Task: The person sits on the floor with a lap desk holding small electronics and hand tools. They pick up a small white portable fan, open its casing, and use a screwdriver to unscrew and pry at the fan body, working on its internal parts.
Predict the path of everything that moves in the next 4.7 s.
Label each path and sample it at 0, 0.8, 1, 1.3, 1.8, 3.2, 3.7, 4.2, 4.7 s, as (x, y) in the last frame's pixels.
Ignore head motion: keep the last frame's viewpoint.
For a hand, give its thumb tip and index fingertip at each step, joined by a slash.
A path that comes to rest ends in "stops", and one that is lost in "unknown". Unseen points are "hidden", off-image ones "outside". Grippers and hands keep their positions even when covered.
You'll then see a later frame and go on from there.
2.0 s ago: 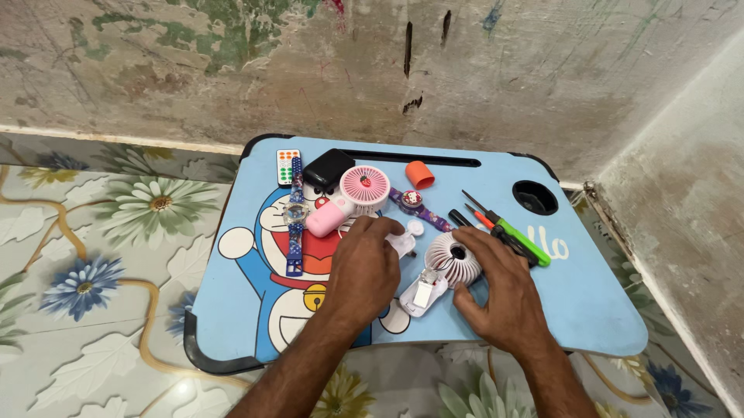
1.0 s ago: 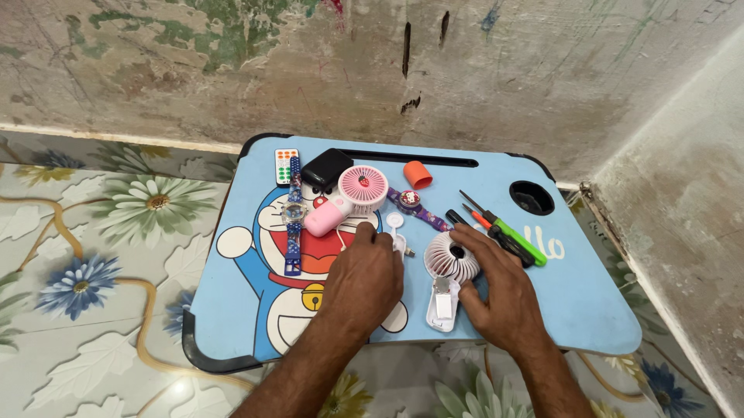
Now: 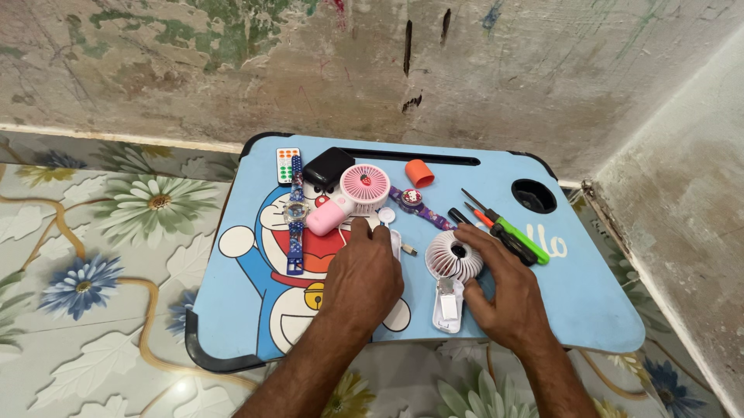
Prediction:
white plastic fan casing cover: (393, 242) (400, 242) (396, 240) (373, 230) (373, 223) hidden hidden hidden hidden
short white USB cable: (405, 247) (405, 247) (405, 247) (405, 247) hidden (426, 236) (419, 225) (428, 233) (430, 236)
left hand: (389, 261)/(377, 245) (391, 259)/(387, 237) (387, 258)/(382, 234) (375, 263)/(374, 245) (414, 265)/(405, 240) (390, 261)/(404, 250) (399, 241)/(397, 231) (413, 266)/(417, 238) (415, 260)/(428, 238)
right hand: (473, 285)/(462, 232) (458, 278)/(456, 239) (457, 276)/(454, 242) (451, 279)/(450, 243) (450, 276)/(454, 238) stops

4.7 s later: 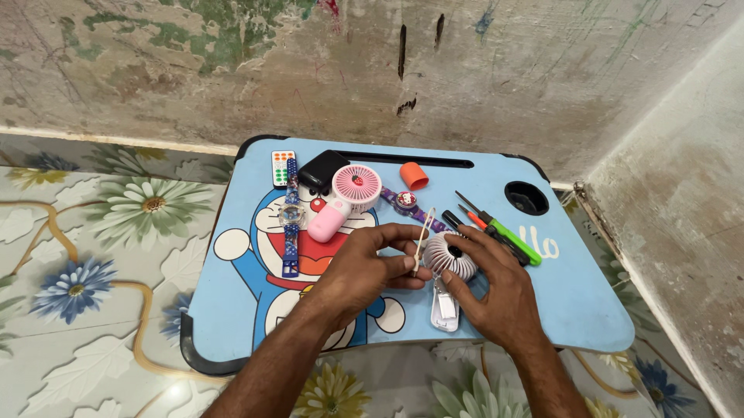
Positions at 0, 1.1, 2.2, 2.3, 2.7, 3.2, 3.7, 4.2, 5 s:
short white USB cable: (423, 236) (467, 246) (319, 166) (319, 166) (313, 185) (301, 189) (296, 182) (292, 178) (294, 174)
left hand: (409, 260)/(422, 239) (420, 274)/(406, 255) (296, 194)/(290, 180) (295, 193)/(290, 182) (283, 191)/(280, 190) (274, 206)/(269, 200) (289, 219)/(274, 225) (279, 184)/(273, 175) (389, 237)/(366, 199)

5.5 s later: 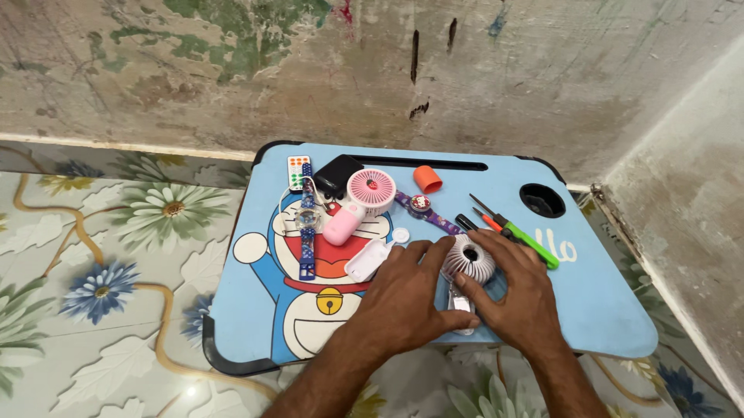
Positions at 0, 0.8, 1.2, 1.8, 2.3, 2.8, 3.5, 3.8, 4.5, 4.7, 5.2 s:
left hand: (473, 328)/(446, 237) (465, 332)/(443, 243) (448, 305)/(439, 241) (451, 293)/(435, 268) (452, 297)/(427, 273) (448, 316)/(437, 276) (450, 311)/(439, 270) (433, 295)/(436, 268) (430, 273)/(431, 246) (430, 277)/(431, 238) (431, 291)/(433, 249)
right hand: (459, 281)/(472, 236) (465, 279)/(473, 235) (462, 280)/(474, 235) (460, 281)/(474, 236) (460, 280)/(475, 236) (459, 282)/(475, 237) (463, 280)/(475, 236) (465, 280)/(475, 235) (462, 286)/(478, 271) (450, 297)/(472, 289) (448, 299)/(470, 291)

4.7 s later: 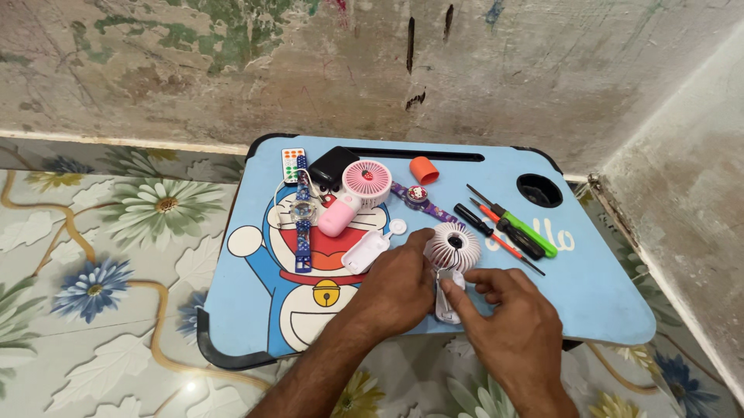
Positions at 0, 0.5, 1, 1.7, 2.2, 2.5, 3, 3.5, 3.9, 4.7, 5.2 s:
left hand: (427, 269)/(428, 230) (428, 284)/(429, 241) (433, 290)/(442, 243) (447, 306)/(448, 246) (441, 301)/(433, 283) (442, 299)/(435, 294) (438, 296)/(435, 293) (441, 295)/(431, 282) (437, 283)/(429, 272) (413, 274)/(425, 214) (427, 285)/(428, 229)
right hand: (447, 289)/(470, 281) (445, 291)/(467, 283) (458, 284)/(469, 288) (463, 282)/(470, 294) (463, 284)/(468, 295) (462, 283)/(467, 294) (462, 284)/(468, 295) (464, 281)/(469, 286) (451, 297)/(468, 283) (468, 306)/(464, 270) (468, 298)/(454, 261)

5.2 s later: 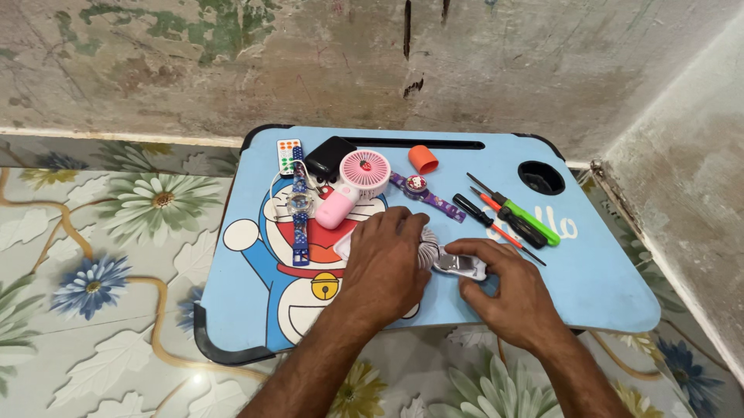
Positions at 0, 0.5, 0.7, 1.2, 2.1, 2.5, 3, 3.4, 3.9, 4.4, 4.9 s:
left hand: (423, 274)/(423, 216) (429, 277)/(425, 220) (431, 278)/(428, 220) (432, 275)/(439, 225) (448, 272)/(446, 247) (448, 270)/(445, 249) (450, 272)/(445, 248) (451, 271)/(446, 247) (453, 270)/(450, 245) (438, 285)/(438, 220) (435, 285)/(426, 224)
right hand: (465, 286)/(451, 249) (453, 275)/(449, 250) (455, 274)/(452, 251) (458, 274)/(456, 252) (474, 272)/(462, 248) (470, 272)/(462, 243) (468, 273)/(460, 246) (469, 273)/(460, 247) (466, 271)/(459, 244) (460, 275)/(458, 248) (455, 275)/(458, 252)

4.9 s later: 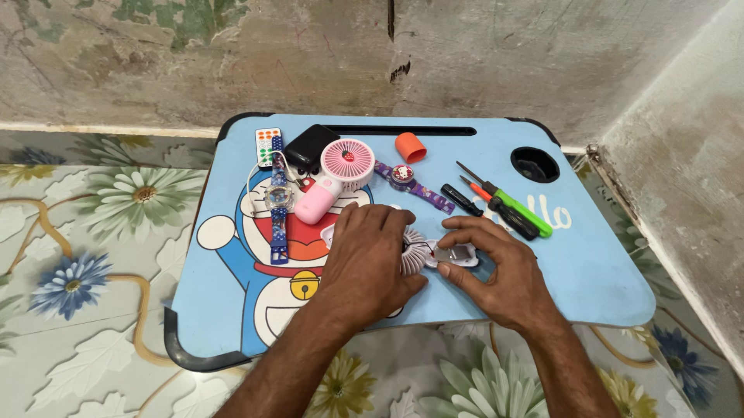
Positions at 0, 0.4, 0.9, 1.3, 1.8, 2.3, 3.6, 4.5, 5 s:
left hand: (420, 283)/(410, 219) (418, 287)/(410, 223) (403, 289)/(397, 221) (401, 282)/(403, 214) (422, 265)/(428, 237) (424, 264)/(430, 236) (433, 263)/(438, 241) stops
right hand: (441, 271)/(444, 247) (443, 272)/(445, 250) (442, 273)/(446, 251) (445, 268)/(446, 246) (447, 263)/(443, 255) (448, 261)/(444, 253) (456, 260)/(452, 242) stops

